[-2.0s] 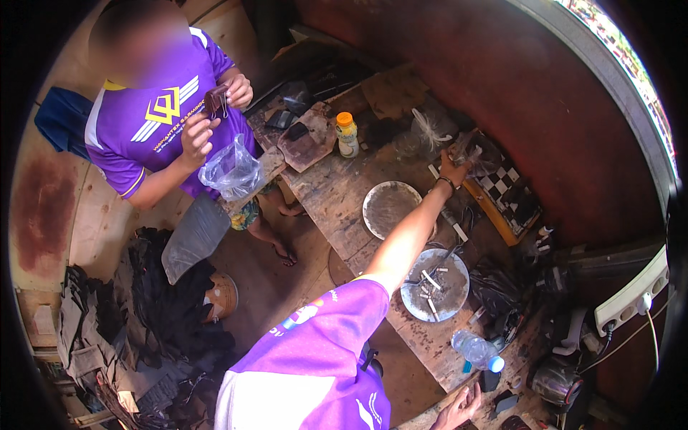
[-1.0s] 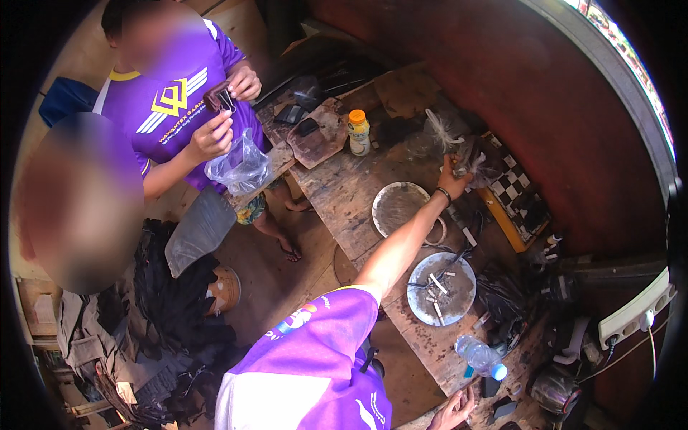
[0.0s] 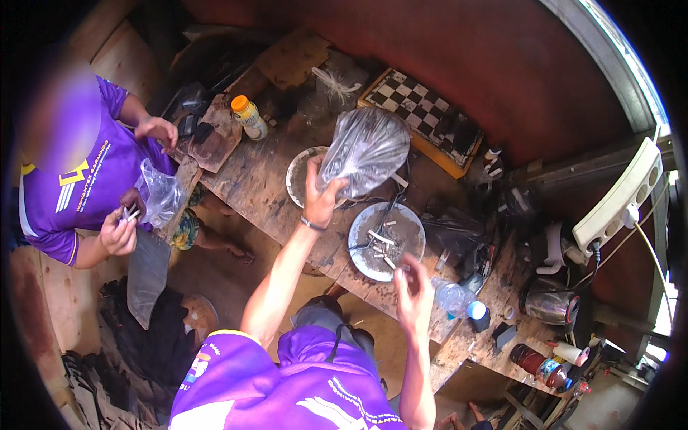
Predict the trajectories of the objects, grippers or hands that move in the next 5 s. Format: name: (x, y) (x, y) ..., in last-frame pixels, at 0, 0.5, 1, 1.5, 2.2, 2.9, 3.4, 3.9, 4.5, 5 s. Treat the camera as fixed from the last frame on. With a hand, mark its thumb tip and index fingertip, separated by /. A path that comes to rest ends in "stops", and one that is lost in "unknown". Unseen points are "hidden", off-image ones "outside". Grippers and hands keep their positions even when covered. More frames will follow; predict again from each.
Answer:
clear plastic bag: (363, 150) (362, 254) (365, 304) (394, 341) (460, 357) (462, 356) (468, 368) (467, 367) (463, 363) (453, 354)
dark maroon bowl: (376, 142) (379, 245) (383, 297) (406, 338) (465, 354) (465, 355) (472, 365) (472, 364) (467, 363) (459, 351)
left hand: (345, 180)/(331, 159) (333, 290)/(318, 254) (339, 340)/(327, 300) (370, 370)/(369, 326) (437, 362)/(449, 349) (438, 351)/(452, 349) (465, 357)/(475, 354) (449, 350)/(464, 344) (438, 358)/(442, 352) (445, 356)/(445, 351)
right hand: (397, 274)/(406, 257) (392, 270)/(397, 253) (393, 323)/(403, 303) (411, 355)/(418, 343) (448, 371)/(463, 365) (457, 375)/(470, 368) (471, 382)/(479, 379) (467, 391)/(473, 386) (433, 377)/(439, 371) (432, 361)/(431, 358)

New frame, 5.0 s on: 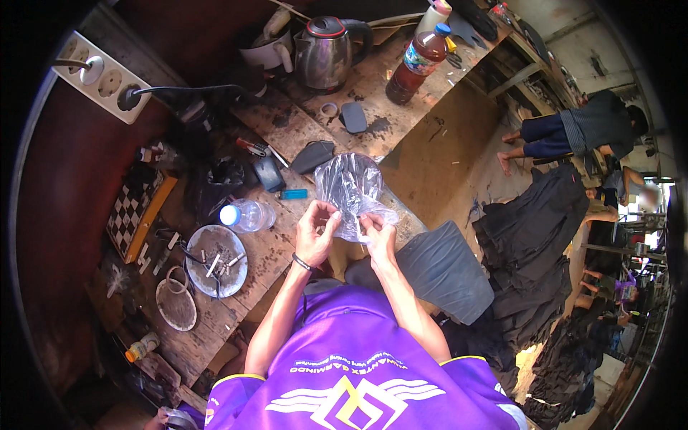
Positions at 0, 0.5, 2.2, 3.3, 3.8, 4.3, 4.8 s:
clear plastic bag: (353, 195) (352, 197) (349, 198) (349, 195) (359, 190) (360, 178) (373, 180)
dark maroon bowl: (350, 186) (350, 187) (346, 192) (344, 190) (355, 189) (363, 174) (379, 177)
small dark gray pad: (354, 117) (354, 117) (253, 116) (258, 114) stops
left hand: (338, 215)/(334, 212) (317, 193)/(313, 192) (280, 136)/(268, 112) (318, 141)/(305, 135) (310, 169)/(309, 183) (329, 188)/(314, 176) (330, 205)/(334, 185)
right hand: (363, 215)/(361, 214) (361, 213)/(361, 212) (361, 215)/(363, 218) (360, 211)/(359, 214) (374, 206)/(374, 208) (380, 197)/(378, 201) (394, 201)/(392, 204)

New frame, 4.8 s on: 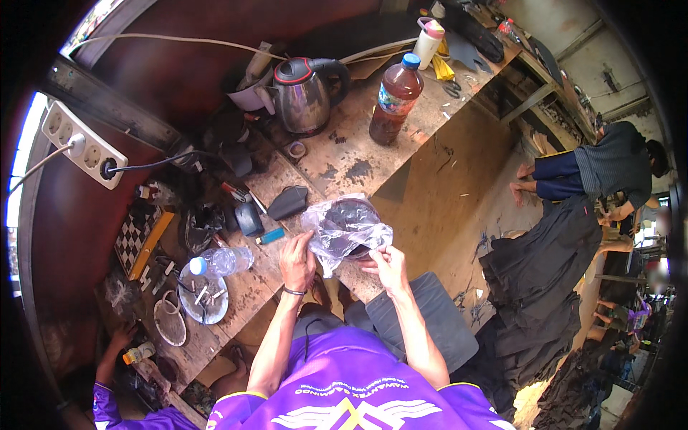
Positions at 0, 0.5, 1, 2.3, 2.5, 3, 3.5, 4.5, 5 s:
clear plastic bag: (346, 230) (345, 238) (342, 243) (327, 234) (325, 236) (322, 251) stops
dark maroon bowl: (351, 228) (351, 252) (342, 285) (304, 165) (290, 169) stops
black oval pad: (287, 202) (287, 202) (287, 202) (287, 202) (287, 202) (287, 202) (289, 206) (240, 287) (239, 291)
left hand: (308, 251)/(311, 232) (305, 238)/(304, 229) (301, 235)/(302, 229) (303, 264)/(300, 256) (306, 267)/(301, 256) (283, 232)/(279, 227) (289, 222)/(285, 214) (260, 295)/(249, 293) (291, 374)/(289, 374)
right hand: (372, 250)/(371, 252) (378, 269)/(375, 267) (374, 289)/(377, 292) (337, 170)/(339, 173) (320, 169)/(322, 174) (322, 171)/(323, 175) (326, 171)/(328, 175) (351, 167)/(353, 164) (340, 198)/(342, 186)

